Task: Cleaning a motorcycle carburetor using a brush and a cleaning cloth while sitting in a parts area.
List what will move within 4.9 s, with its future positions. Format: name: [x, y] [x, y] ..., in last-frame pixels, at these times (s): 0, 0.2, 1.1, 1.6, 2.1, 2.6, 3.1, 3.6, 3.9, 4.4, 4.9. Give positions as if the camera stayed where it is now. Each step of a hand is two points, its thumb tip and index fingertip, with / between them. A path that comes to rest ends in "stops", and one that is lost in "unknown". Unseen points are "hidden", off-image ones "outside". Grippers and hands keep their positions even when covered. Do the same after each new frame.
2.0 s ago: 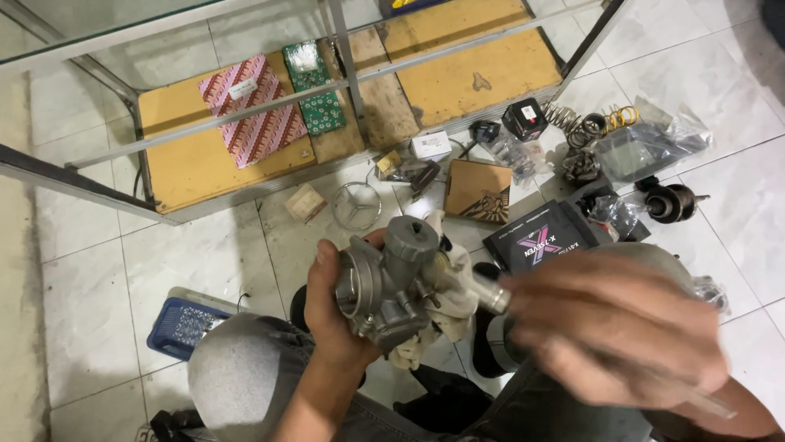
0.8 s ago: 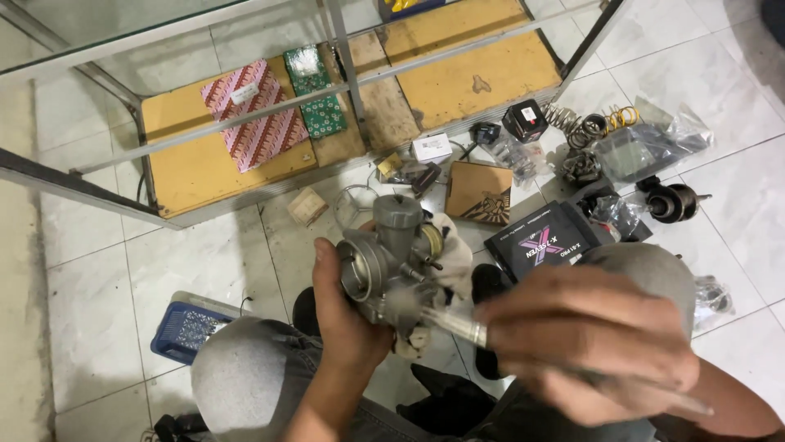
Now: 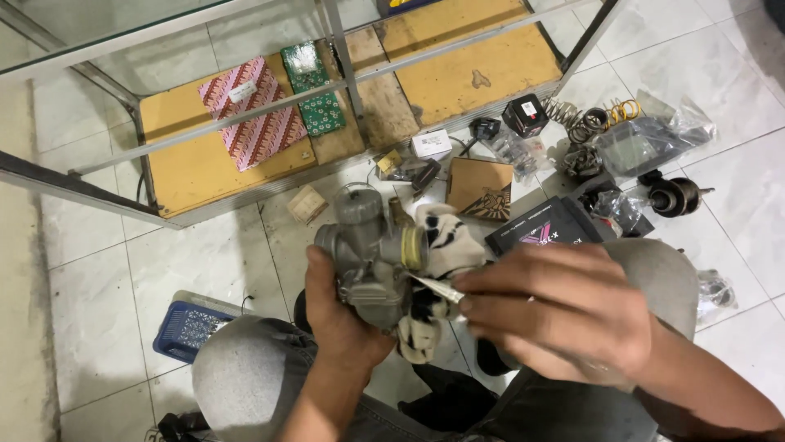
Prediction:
gray metal carburetor: [369, 255] [372, 262] [379, 266] [380, 278] [387, 283] [404, 267] [377, 220] [387, 239] [386, 238] [391, 226] [381, 217]
long-handled paintbrush: [521, 325] [546, 347] [567, 331] [555, 383] [574, 365] [556, 354] [518, 277] [524, 333] [508, 332] [547, 263] [509, 330]
white cloth with dark stripes: [439, 273] [440, 280] [440, 292] [444, 275] [440, 261] [336, 239] [419, 288] [403, 306] [401, 306] [398, 287] [394, 286]
left hand: [308, 252]/[374, 220] [310, 250]/[380, 217] [315, 235]/[390, 216] [328, 235]/[398, 218] [328, 242]/[402, 223] [353, 245]/[394, 217] [324, 227]/[375, 211] [324, 234]/[377, 216] [323, 236]/[377, 220] [350, 236]/[355, 219] [366, 235]/[351, 214]
right hand: [490, 331]/[484, 308] [491, 339]/[482, 318] [510, 330]/[508, 314] [504, 364]/[501, 342] [540, 348]/[536, 334] [513, 333]/[513, 312] [470, 289]/[465, 277] [496, 306]/[488, 297] [490, 318]/[478, 306] [507, 268]/[500, 264] [486, 281]/[479, 271]

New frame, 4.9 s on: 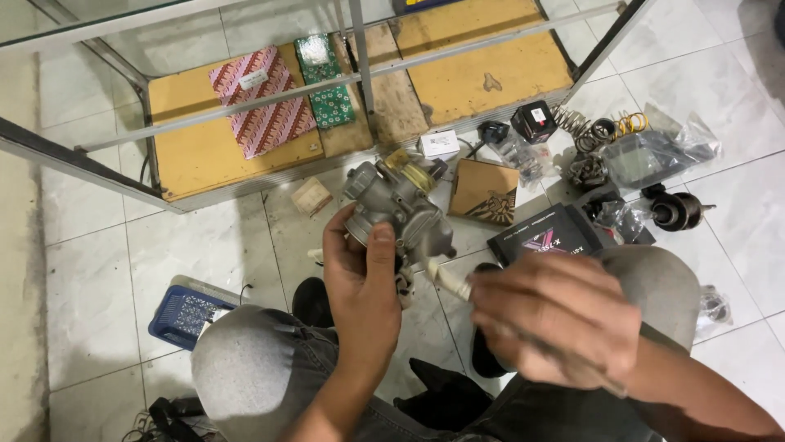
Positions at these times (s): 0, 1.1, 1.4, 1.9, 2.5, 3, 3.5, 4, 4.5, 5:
gray metal carburetor: [396, 211] [390, 216] [392, 215] [391, 237] [390, 234] [388, 234] [392, 238] [385, 236] stops
long-handled paintbrush: [525, 330] [537, 301] [505, 338] [518, 339] [534, 339] [567, 306] [524, 344] [572, 279] [562, 307] [506, 347]
white cloth with dark stripes: [405, 281] [403, 288] [404, 289] [452, 271] [443, 278] [420, 292] [411, 303] [416, 294] stops
left hand: [381, 228]/[365, 206] [380, 233]/[362, 212] [381, 233]/[361, 210] [366, 239]/[399, 223] [351, 246]/[395, 211] [381, 252]/[386, 219] [384, 252]/[386, 217] [388, 247]/[384, 215] [384, 239]/[386, 220] [359, 228]/[390, 213]
right hand: [503, 280]/[497, 269] [505, 271]/[493, 262] [489, 301]/[482, 290] [485, 322]/[487, 307] [497, 310]/[501, 296] [520, 293]/[517, 284] [500, 303]/[498, 294] [522, 271]/[521, 264] [511, 295]/[509, 284] [480, 315]/[478, 304]

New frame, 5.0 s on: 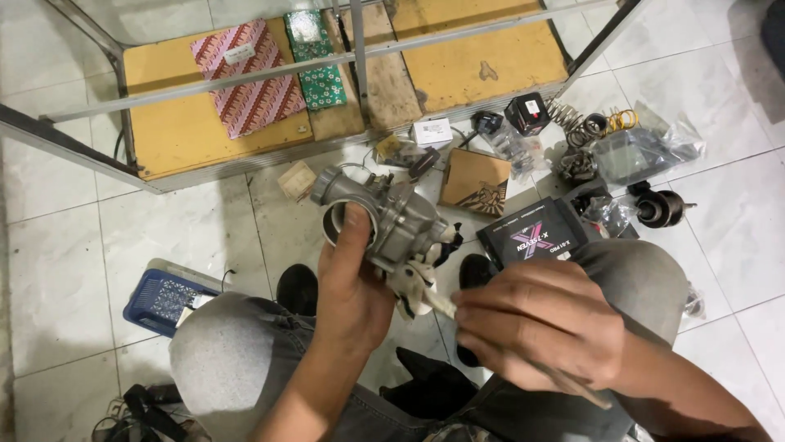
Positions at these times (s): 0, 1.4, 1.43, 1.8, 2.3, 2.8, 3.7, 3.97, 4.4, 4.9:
gray metal carburetor: [381, 219] [376, 216] [378, 217] [376, 205] [375, 200] [382, 203] [382, 204] [387, 202] [397, 206] [402, 205]
long-handled paintbrush: [507, 341] [561, 269] [561, 270] [539, 283] [509, 318] [549, 271] [544, 289] [560, 258] [547, 305] [532, 305]
white cloth with dark stripes: [417, 282] [416, 277] [417, 278] [411, 274] [413, 272] [415, 274] [418, 277] [416, 277] [407, 279] [381, 257]
left hand: [354, 214]/[385, 199] [360, 213]/[384, 206] [361, 215]/[385, 206] [329, 210]/[368, 191] [319, 210]/[366, 190] [321, 209]/[372, 186] [321, 208]/[379, 187] [343, 211]/[387, 197] [390, 224]/[389, 193] [418, 228]/[398, 196]
right hand: [480, 308]/[478, 297] [516, 265]/[513, 256] [520, 259]/[516, 251] [496, 281]/[492, 271] [482, 287]/[483, 271] [505, 256]/[504, 251] [497, 275]/[496, 267] [508, 254]/[510, 244] [501, 293]/[507, 274] [497, 297]/[500, 283]

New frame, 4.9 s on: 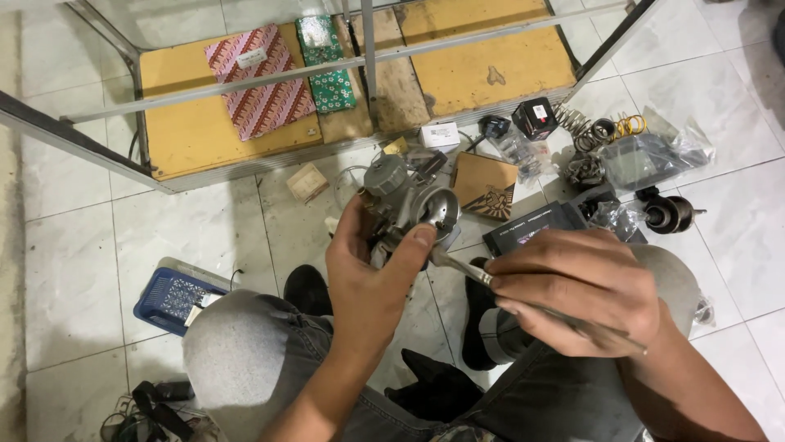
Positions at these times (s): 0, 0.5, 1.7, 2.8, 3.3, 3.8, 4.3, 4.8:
gray metal carburetor: [410, 205] [406, 204] [395, 193] [392, 195] [398, 192] [387, 193] [396, 199] [397, 201]
long-handled paintbrush: [537, 303] [557, 298] [518, 304] [547, 259] [526, 288] [523, 293] [565, 284] [577, 265]
white cloth with dark stripes: [388, 255] [384, 255] [410, 274] [417, 272] [432, 273] [422, 277] [419, 279] [421, 286]
left hand: [425, 228]/[405, 196] [421, 223]/[401, 192] [373, 213]/[383, 184] [408, 218]/[383, 198] [382, 206]/[403, 198] [362, 212]/[396, 200] [379, 215]/[394, 199] [404, 225]/[394, 198]
right hand: [503, 295]/[506, 281] [508, 293]/[509, 277] [494, 295]/[499, 273] [517, 258]/[515, 248] [490, 275]/[490, 257] [485, 286]/[490, 265] [547, 265]/[546, 253] [551, 266]/[546, 254]

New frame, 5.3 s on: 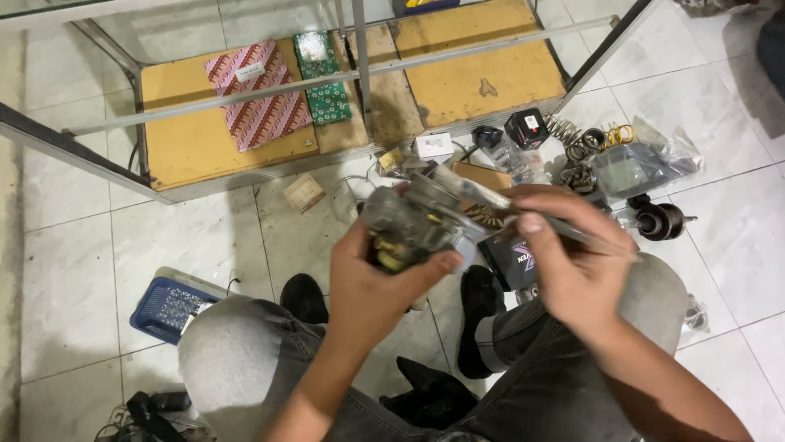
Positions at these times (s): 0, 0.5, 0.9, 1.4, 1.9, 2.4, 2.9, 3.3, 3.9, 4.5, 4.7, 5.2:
gray metal carburetor: [417, 223] [438, 226] [422, 220] [417, 214] [418, 216] [419, 215] [423, 219] [424, 219] [424, 217] [419, 220] stops
long-handled paintbrush: [535, 216] [519, 221] [548, 245] [522, 287] [529, 308] [521, 308] [519, 313] [550, 282] [539, 305] [539, 270] [539, 264] [528, 288]
white cloth with dark stripes: [418, 300] [423, 279] [414, 312] hidden hidden hidden hidden hidden hidden [413, 317] stops
left hand: [448, 257]/[409, 192] [475, 273]/[413, 190] [459, 263]/[408, 204] [454, 251]/[385, 187] [452, 250]/[384, 187] [452, 251]/[384, 186] [459, 251]/[388, 188] [459, 254]/[392, 188] [457, 255]/[394, 187] [456, 258]/[405, 190] [454, 259]/[405, 190] [449, 257]/[399, 185]
right hand: [523, 217]/[515, 204] [496, 214]/[480, 202] [549, 234]/[545, 225] [503, 282]/[509, 274] [504, 283]/[512, 273] [502, 283]/[507, 275] [500, 294]/[509, 285] [514, 276]/[520, 276] [514, 280]/[520, 274] [514, 269]/[514, 263] [514, 272]/[514, 265] [506, 272]/[509, 265]

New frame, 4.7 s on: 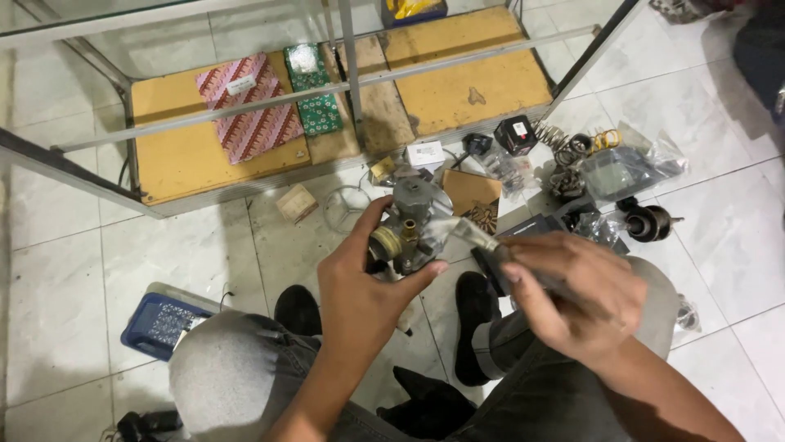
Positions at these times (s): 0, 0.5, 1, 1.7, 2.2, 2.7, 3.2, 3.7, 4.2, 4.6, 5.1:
gray metal carburetor: [410, 228] [407, 226] [414, 230] [456, 261] [459, 251] [495, 272] [418, 224] [392, 233] [399, 235] [396, 238] [403, 237]
long-handled paintbrush: [527, 270] [518, 294] [499, 320] [544, 230] hidden hidden hidden [577, 260] [561, 275] [543, 309] [548, 271]
white cloth with dark stripes: [405, 325] [404, 322] [405, 321] [420, 325] [329, 272] [427, 378] [439, 342] [424, 325] [429, 327] stops
left hand: [446, 267]/[397, 200] [441, 265]/[391, 196] [444, 277]/[394, 201] [479, 325]/[437, 218] [454, 290]/[425, 228] [494, 337]/[468, 247] [448, 284]/[437, 249] [440, 271]/[401, 228] [448, 279]/[408, 235] [446, 278]/[407, 238] [448, 275]/[408, 230]
right hand: [504, 278]/[503, 272] [496, 279]/[499, 272] [487, 302]/[489, 288] [533, 213]/[510, 207] [536, 276]/[470, 245] [537, 264]/[501, 225] [564, 183]/[531, 204] [573, 270]/[576, 265] [521, 287]/[542, 276] [517, 293]/[540, 281] [514, 277]/[536, 273]

